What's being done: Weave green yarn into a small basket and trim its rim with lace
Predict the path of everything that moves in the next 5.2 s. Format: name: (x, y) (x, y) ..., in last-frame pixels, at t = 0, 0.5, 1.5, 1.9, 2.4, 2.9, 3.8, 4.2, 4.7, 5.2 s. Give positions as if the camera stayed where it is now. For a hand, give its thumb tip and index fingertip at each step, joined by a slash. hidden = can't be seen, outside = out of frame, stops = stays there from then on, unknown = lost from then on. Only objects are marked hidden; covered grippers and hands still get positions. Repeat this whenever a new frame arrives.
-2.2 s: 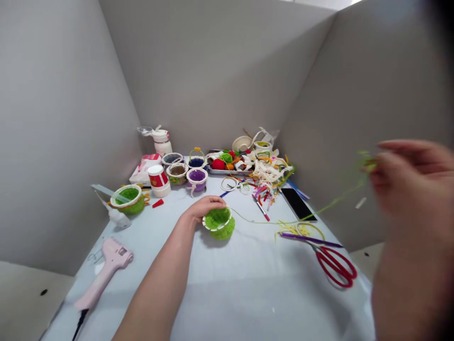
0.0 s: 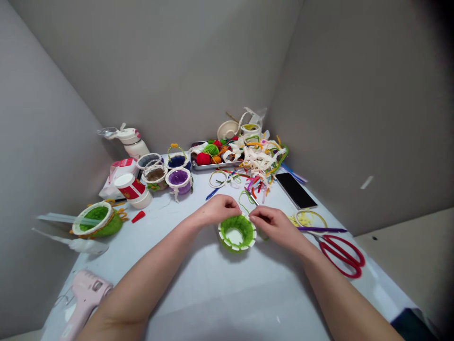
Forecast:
left hand: (241, 213)/(239, 216) (240, 213)/(238, 217) (248, 220)/(244, 219) (242, 217)/(242, 219) (241, 217)/(241, 220) (238, 218)/(239, 220) (243, 216)/(242, 220) (243, 217)/(242, 221) (239, 213)/(237, 218) (234, 217)/(235, 219)
right hand: (251, 216)/(251, 224) (253, 222)/(251, 225) (252, 222)/(249, 227) (260, 220)/(255, 223) (261, 227)/(259, 230) (260, 227)/(259, 232) (264, 227)/(258, 231) (261, 228)/(257, 231) (264, 231)/(260, 235) (250, 227)/(247, 232)

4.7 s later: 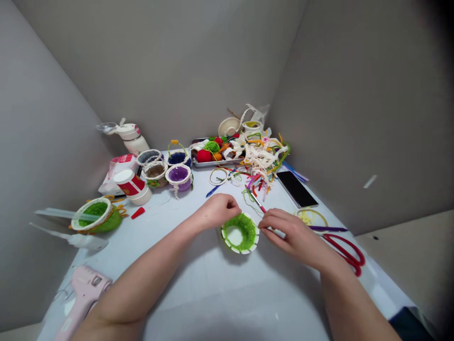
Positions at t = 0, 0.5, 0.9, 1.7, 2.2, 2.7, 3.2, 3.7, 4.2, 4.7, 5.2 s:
small green woven basket with white spokes: (240, 234) (238, 237) (238, 237) (239, 238) (244, 238) (244, 238) (242, 240) (245, 242) (243, 238) stops
left hand: (239, 211)/(237, 215) (234, 215)/(235, 216) (242, 218)/(243, 220) (240, 219)/(241, 221) (235, 217)/(236, 219) (234, 218)/(234, 220) (234, 219)/(234, 221) (236, 224)/(237, 223) (241, 218)/(242, 221) (239, 217)/(240, 221) (236, 216)/(236, 218)
right hand: (265, 229)/(260, 233) (250, 225)/(247, 230) (252, 226)/(248, 230) (258, 231)/(256, 234) (263, 230)/(262, 235) (261, 224)/(259, 228) (262, 227)/(259, 232) (252, 227)/(248, 231) (258, 226)/(254, 229) (259, 228)/(256, 231) (264, 229)/(262, 235)

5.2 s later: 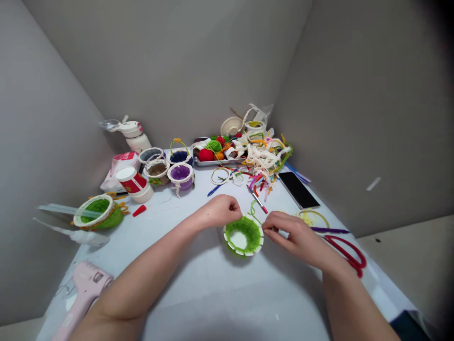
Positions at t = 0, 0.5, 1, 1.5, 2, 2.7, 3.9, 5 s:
small green woven basket with white spokes: (243, 236) (242, 239) (243, 238) (243, 238) (243, 238) (245, 242) (246, 240) (252, 245)
green yarn strand: (253, 210) (253, 207) (254, 211) (253, 210) (254, 210) (254, 209) (263, 221) (263, 221)
left hand: (238, 215)/(238, 218) (247, 220)/(246, 220) (244, 217)/(243, 220) (243, 217)/(243, 221) (244, 217)/(242, 220) (250, 222)/(248, 224) (244, 218)/(243, 222) (250, 223)/(249, 225)
right hand: (266, 229)/(264, 235) (251, 225)/(248, 229) (266, 229)/(265, 232) (263, 231)/(259, 233) (266, 235)/(263, 239) (258, 228)/(255, 230) (269, 235)/(267, 240) (267, 231)/(264, 235)

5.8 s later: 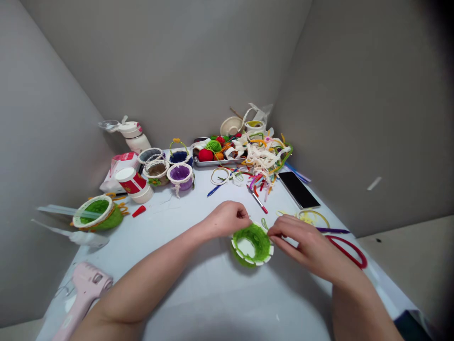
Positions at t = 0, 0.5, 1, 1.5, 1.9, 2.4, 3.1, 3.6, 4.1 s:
small green woven basket with white spokes: (252, 245) (251, 244) (242, 240) (242, 242) (242, 232) (242, 232) (242, 233) (243, 239) (246, 237)
left hand: (249, 223)/(247, 225) (246, 223)/(245, 225) (233, 224)/(234, 223) (247, 225)/(244, 225) (244, 216)/(241, 217) (243, 214)/(241, 216) (242, 214)/(239, 217) (248, 221)/(248, 219) (248, 217)/(247, 220)
right hand: (272, 238)/(272, 242) (271, 236)/(269, 241) (253, 224)/(250, 228) (248, 228)/(247, 231) (261, 223)/(258, 224) (262, 227)/(257, 226) (266, 229)/(261, 232) (256, 227)/(253, 232) (263, 227)/(257, 228)

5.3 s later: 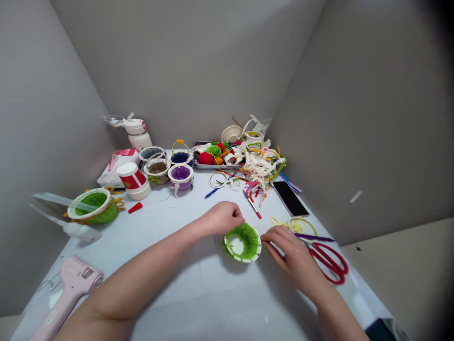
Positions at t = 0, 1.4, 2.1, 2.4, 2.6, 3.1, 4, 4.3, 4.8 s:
green yarn strand: (260, 238) (253, 222) (258, 228) (258, 229) hidden hidden (261, 231) stops
right hand: (265, 243)/(261, 245) (257, 223)/(256, 227) (264, 232)/(260, 234) (261, 230)/(259, 236) (256, 230)/(253, 235) (255, 230)/(250, 232) (267, 234)/(263, 236) (265, 232)/(263, 237) (262, 234)/(260, 238)

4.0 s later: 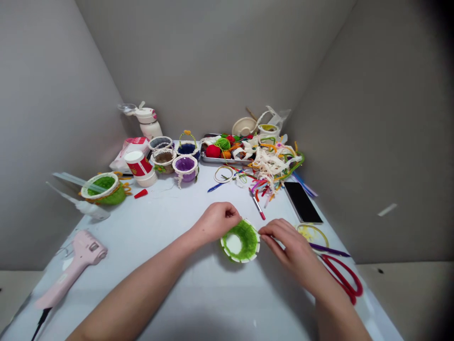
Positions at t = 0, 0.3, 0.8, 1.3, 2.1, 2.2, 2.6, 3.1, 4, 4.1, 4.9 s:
green yarn strand: (259, 233) (258, 232) (257, 233) (258, 233) (259, 234) (260, 234) (256, 238) (261, 235) (263, 241) (263, 240) (268, 247)
left hand: (238, 218)/(239, 222) (236, 218)/(236, 222) (236, 218)/(236, 222) (251, 226)/(250, 227) (249, 224)/(248, 224) (249, 224)/(248, 224) (249, 224)/(249, 225) (241, 223)/(242, 225) (251, 227)/(250, 229) stops
right hand: (265, 237)/(261, 239) (263, 235)/(260, 239) (260, 236)/(257, 240) (253, 231)/(249, 234) (263, 236)/(259, 241) (265, 237)/(261, 239) (261, 243)/(258, 243) (263, 241)/(259, 245) (268, 245)/(265, 249) (266, 242)/(265, 247) (273, 255)/(269, 258)

